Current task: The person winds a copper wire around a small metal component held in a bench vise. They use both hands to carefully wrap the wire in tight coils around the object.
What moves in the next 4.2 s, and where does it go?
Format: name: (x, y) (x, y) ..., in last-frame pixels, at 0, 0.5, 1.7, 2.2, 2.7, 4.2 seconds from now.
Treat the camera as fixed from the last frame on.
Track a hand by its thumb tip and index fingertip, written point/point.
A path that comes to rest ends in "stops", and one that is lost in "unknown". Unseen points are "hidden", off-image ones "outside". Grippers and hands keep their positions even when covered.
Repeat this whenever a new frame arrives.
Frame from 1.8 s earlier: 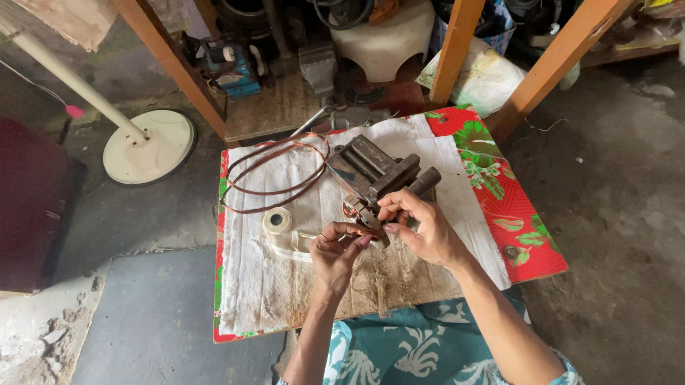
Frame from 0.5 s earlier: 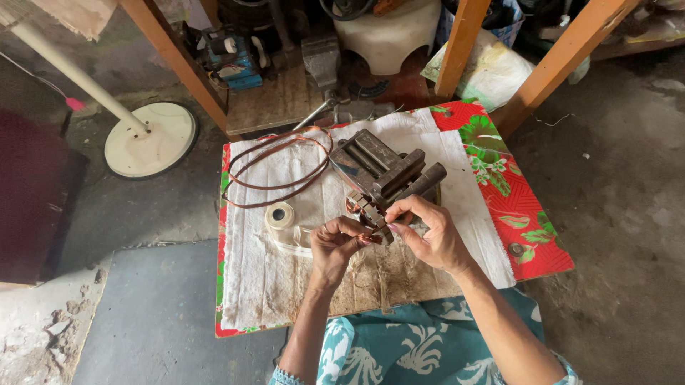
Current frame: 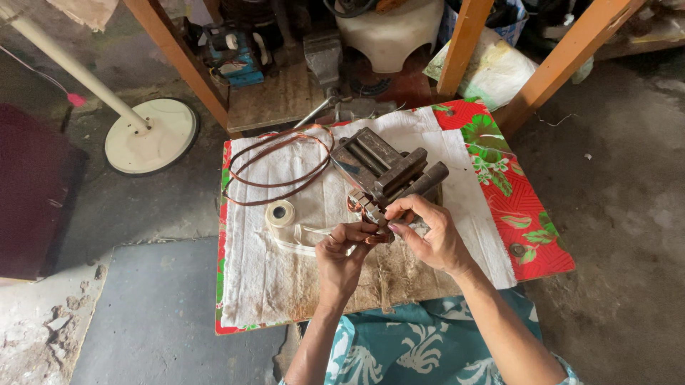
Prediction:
left hand: (371, 242)/(367, 239) (369, 233)/(363, 232) (365, 242)/(359, 240) (372, 237)/(373, 227) (372, 230)/(372, 226) (362, 229)/(362, 221)
right hand: (395, 226)/(393, 211) (393, 228)/(391, 211) (398, 225)/(392, 221) (398, 228)/(393, 222) (399, 229)/(393, 223) (376, 237)/(378, 236)

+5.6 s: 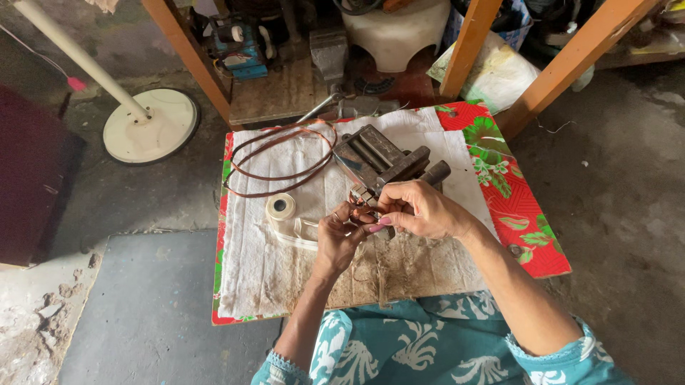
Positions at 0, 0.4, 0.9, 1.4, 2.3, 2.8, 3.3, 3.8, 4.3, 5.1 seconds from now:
small copper wire coil: (364, 216) (362, 214) (362, 214) (361, 216) (366, 217) (362, 216) (351, 234) (356, 233) (358, 225) (367, 224)
left hand: (375, 226)/(370, 221) (371, 225)/(368, 218) (372, 225)/(369, 220) (372, 225)/(368, 220) (380, 233)/(375, 220) (376, 225)/(371, 217) (349, 233)/(356, 220) (359, 256)/(355, 235) (355, 264)/(352, 243) (364, 234)/(355, 215)
right hand: (384, 220)/(390, 215) (387, 217)/(389, 210) (386, 216)/(390, 207) (388, 219)/(389, 212) (391, 219)/(392, 215) (387, 220)/(390, 216) (362, 264)/(363, 248) (356, 269)/(355, 252) (384, 238)/(401, 215) (377, 242)/(399, 214)

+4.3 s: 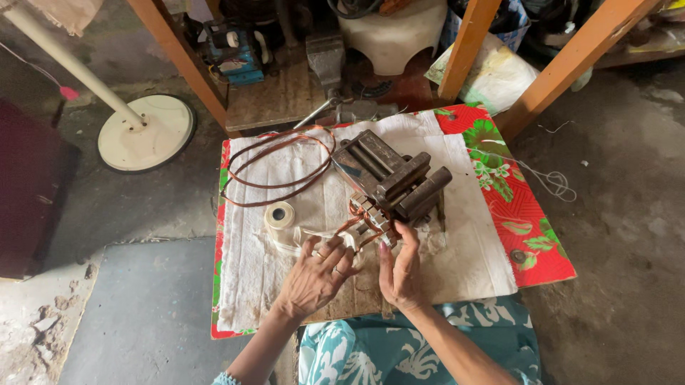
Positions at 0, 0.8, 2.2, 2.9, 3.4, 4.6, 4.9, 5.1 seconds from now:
small copper wire coil: (356, 233) (366, 231) (366, 232) (366, 237) (361, 241) (354, 242) (372, 234) (379, 242)
left hand: (355, 273)/(352, 251) (363, 242)/(353, 223) (357, 247)/(361, 225) (362, 230)/(354, 220) (357, 226)/(357, 222) (351, 229)/(352, 227) (363, 232)/(365, 230) (373, 234)/(374, 232)
right hand: (384, 246)/(400, 222) (377, 249)/(398, 221) (369, 245)/(389, 219) (376, 253)/(394, 226) (360, 216)/(371, 162) (359, 209)/(361, 171) (368, 232)/(385, 200) (384, 227)/(400, 202)

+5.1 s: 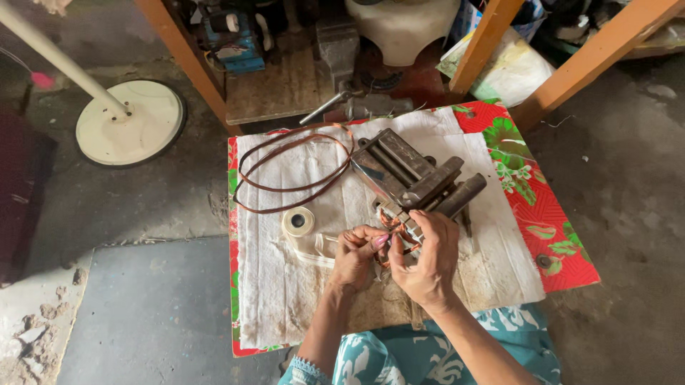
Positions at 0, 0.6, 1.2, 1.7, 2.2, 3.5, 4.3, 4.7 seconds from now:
small copper wire coil: (392, 248) (401, 261) (379, 253) (360, 258) (365, 257) (372, 247) (364, 248) (365, 251)
left hand: (383, 239)/(385, 237) (393, 249)/(394, 248) (372, 238)/(372, 241) (352, 247)/(354, 247) (357, 245)/(357, 246) (363, 227)/(365, 237) stops
right hand: (398, 234)/(418, 211) (407, 240)/(432, 222) (391, 233)/(417, 212) (371, 240)/(408, 208) (381, 232)/(399, 209) (396, 223)/(392, 212) (373, 231)/(387, 215) (373, 238)/(388, 210)

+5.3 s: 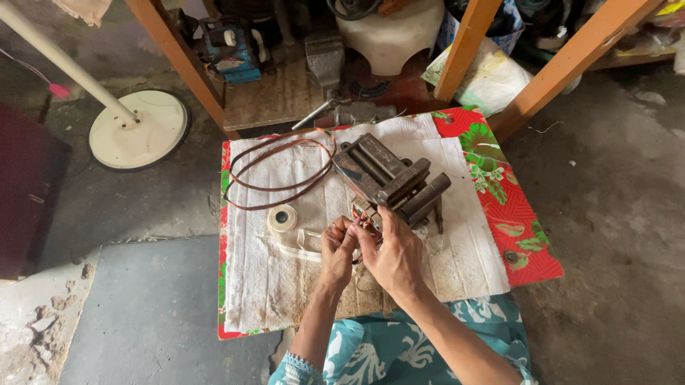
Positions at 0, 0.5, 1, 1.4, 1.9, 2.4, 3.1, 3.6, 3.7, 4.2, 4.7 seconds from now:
small copper wire coil: (362, 244) (362, 246) (362, 248) (366, 253) (361, 255) (357, 250) (369, 236) (377, 226) (377, 227) (379, 222) (374, 219)
left hand: (358, 223)/(358, 236) (359, 223)/(359, 235) (357, 226)/(358, 235) (359, 231)/(361, 241) (359, 230)/(360, 241) (361, 242)/(362, 238) (369, 245)/(380, 239) (374, 236)/(384, 244) (376, 233)/(383, 245) (383, 234)/(384, 243) (377, 224)/(365, 211)
right hand: (360, 226)/(382, 207) (371, 219)/(381, 207) (368, 217)/(384, 196) (391, 249)/(392, 240) (381, 247)/(380, 240) (376, 233)/(376, 237) (376, 222)/(376, 219) (389, 226)/(373, 218) (379, 235)/(373, 222) (387, 213)/(383, 204) (388, 215)/(381, 203)

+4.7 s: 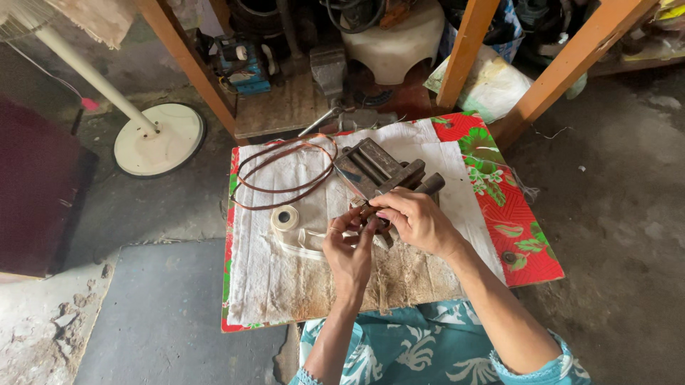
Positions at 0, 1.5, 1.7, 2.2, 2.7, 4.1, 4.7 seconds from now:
left hand: (373, 223)/(362, 210) (371, 229)/(366, 230) (371, 226)/(370, 228) (367, 221)/(365, 209) (365, 224)/(362, 217) stops

